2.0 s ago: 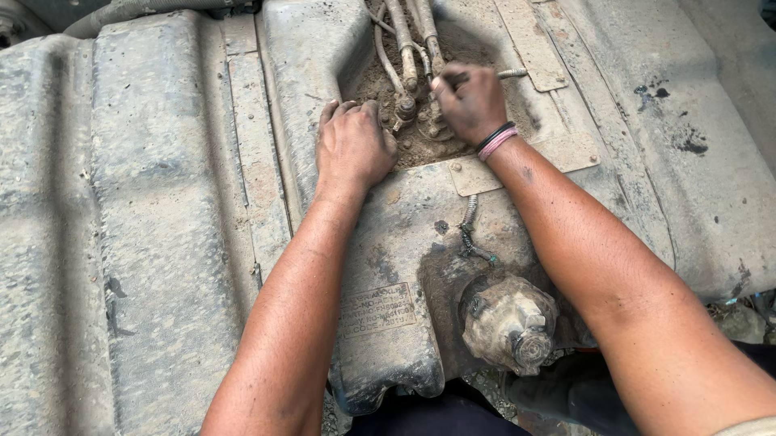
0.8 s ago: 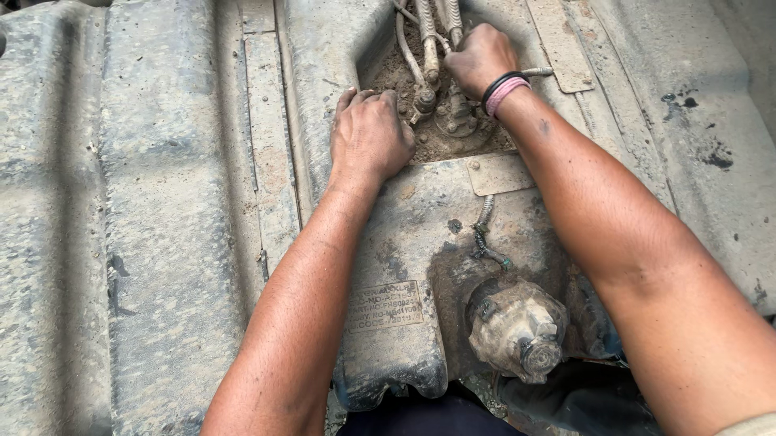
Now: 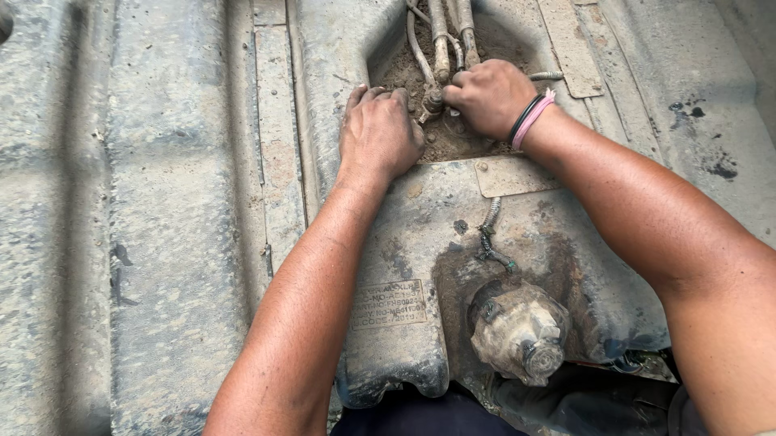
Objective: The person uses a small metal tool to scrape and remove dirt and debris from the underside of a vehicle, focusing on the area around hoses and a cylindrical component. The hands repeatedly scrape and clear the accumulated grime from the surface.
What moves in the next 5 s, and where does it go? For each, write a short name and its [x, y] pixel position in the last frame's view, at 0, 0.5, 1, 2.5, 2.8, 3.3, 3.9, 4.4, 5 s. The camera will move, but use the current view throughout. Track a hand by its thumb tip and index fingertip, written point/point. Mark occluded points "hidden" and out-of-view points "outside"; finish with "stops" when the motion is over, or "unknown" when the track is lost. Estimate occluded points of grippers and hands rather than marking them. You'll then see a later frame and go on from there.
small flat metal scraper blade: [451, 80] [458, 72] [465, 56] [454, 56] [456, 59] [460, 54] [467, 73] hidden hidden
right hand: [455, 95]/[459, 96] [456, 72]/[467, 79] [456, 69]/[469, 79] [451, 53]/[456, 48] [457, 34]/[465, 40] [467, 47]/[466, 47] [477, 64]/[475, 78] [466, 80]/[470, 88] [470, 82]/[470, 103]

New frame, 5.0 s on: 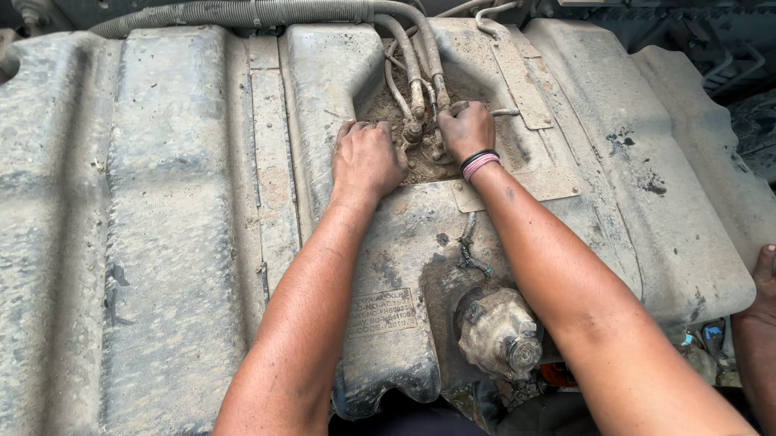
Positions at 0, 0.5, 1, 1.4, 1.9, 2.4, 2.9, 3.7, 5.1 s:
small flat metal scraper blade: hidden [437, 127] hidden hidden hidden hidden hidden hidden [411, 147]
right hand: [447, 114]/[447, 131] [454, 111]/[446, 119] [441, 121]/[434, 131] [436, 123]/[435, 138] [433, 127]/[434, 145] [445, 117]/[439, 136] [454, 108]/[446, 126] [429, 131]/[433, 149] [434, 129]/[429, 141]

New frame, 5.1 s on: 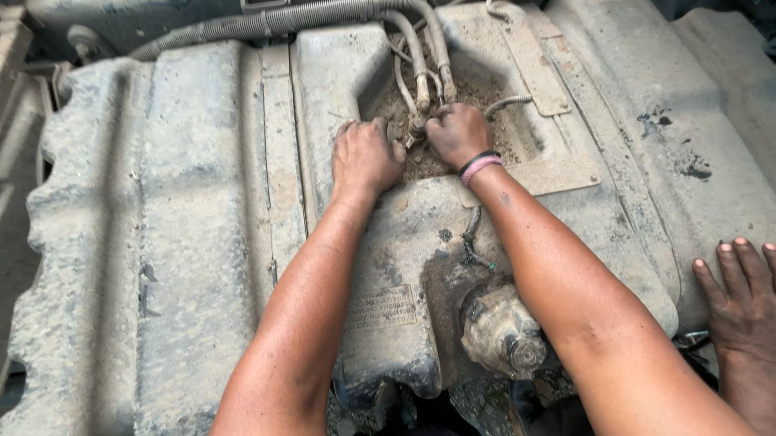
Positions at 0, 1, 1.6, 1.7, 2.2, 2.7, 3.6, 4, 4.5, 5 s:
small flat metal scraper blade: [418, 140] [461, 116] [452, 120] [450, 121] [443, 125] [451, 127] [460, 99] [460, 101] [465, 107] [453, 99]
right hand: [440, 120]/[436, 133] [458, 114]/[457, 122] [448, 136]/[463, 147] [446, 138]/[464, 148] [443, 128]/[457, 134] [442, 126]/[455, 131] [453, 96]/[464, 112] [458, 100]/[469, 119] [461, 105]/[465, 118] [453, 99]/[463, 117]

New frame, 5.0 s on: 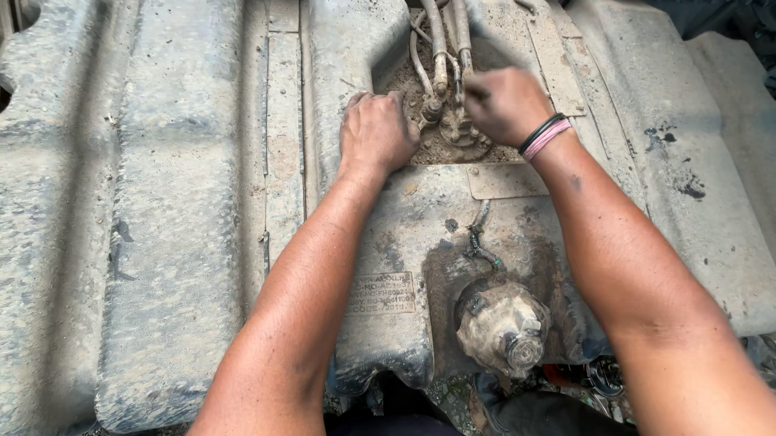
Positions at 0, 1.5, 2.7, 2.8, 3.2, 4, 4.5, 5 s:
small flat metal scraper blade: [474, 90] hidden [457, 121] [456, 120] hidden hidden hidden hidden
left hand: [399, 121]/[392, 114] [397, 114]/[397, 108] [429, 129]/[432, 124] [427, 127]/[434, 126] [442, 124]/[442, 125] [440, 127]/[444, 119] [445, 121]/[440, 122] [443, 116]/[448, 119]
right hand: [474, 90]/[480, 110] [448, 121]/[462, 129] [513, 121]/[511, 129] [511, 118]/[509, 128] [509, 118]/[509, 127] [512, 115]/[510, 129] [508, 119]/[507, 128] [503, 117]/[507, 127]

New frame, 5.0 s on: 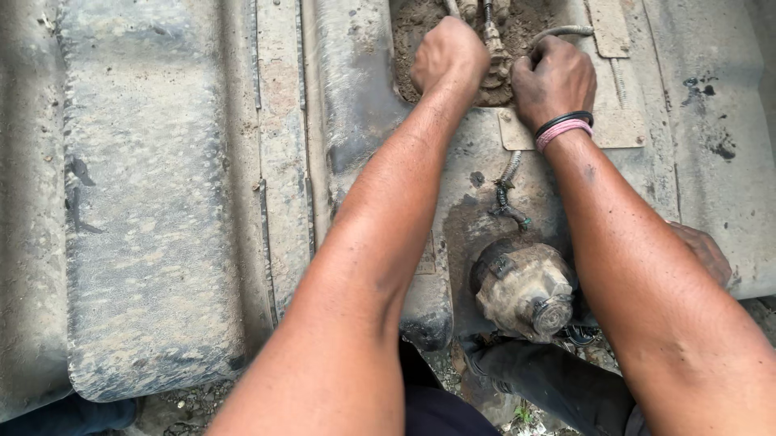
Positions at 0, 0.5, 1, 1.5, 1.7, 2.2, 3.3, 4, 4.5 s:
left hand: [460, 51]/[464, 56] [465, 49]/[466, 54] [462, 59]/[469, 66] [452, 62]/[448, 57] [456, 63]/[455, 61] [470, 44]/[465, 46] [450, 64]/[443, 54] [437, 56]/[431, 41] [456, 63]/[446, 51]
right hand: [530, 60]/[531, 73] [534, 64]/[532, 71] [535, 63]/[533, 71] [532, 66]/[529, 75] [532, 68]/[528, 76] [528, 56]/[528, 65] [526, 65]/[526, 75] [538, 63]/[528, 65] [546, 59]/[534, 57]

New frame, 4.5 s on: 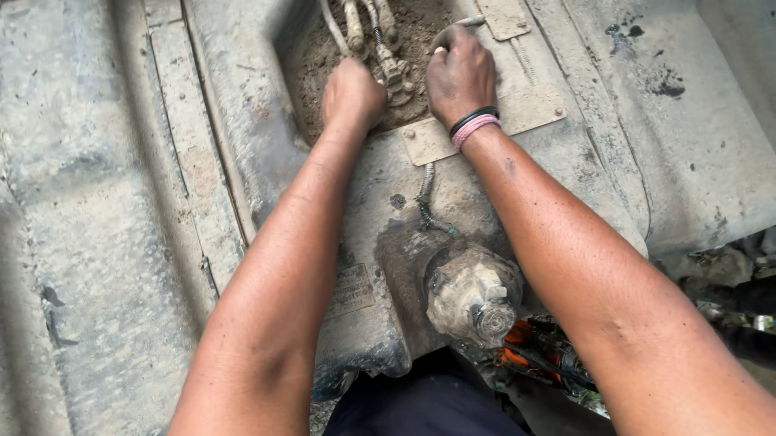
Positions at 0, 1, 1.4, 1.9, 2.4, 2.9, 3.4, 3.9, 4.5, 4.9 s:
small flat metal scraper blade: [393, 69] [434, 53] [412, 66] [410, 70] [406, 63] [400, 52] [404, 59] [408, 61] [402, 75] [409, 76]
left hand: [371, 85]/[361, 78] [413, 62]/[410, 63] [339, 87]/[317, 74] [336, 92]/[322, 89] [338, 93]/[323, 90] [332, 89]/[319, 89] [328, 91]/[315, 92] [327, 87]/[313, 90] stops
right hand: [448, 50]/[437, 53] [431, 44]/[425, 51] [453, 68]/[452, 74] [434, 64]/[449, 73] [439, 62]/[446, 71] [432, 48]/[441, 57] [435, 47]/[438, 51] [439, 57]/[431, 60] [421, 73]/[420, 85] [422, 76]/[424, 80]

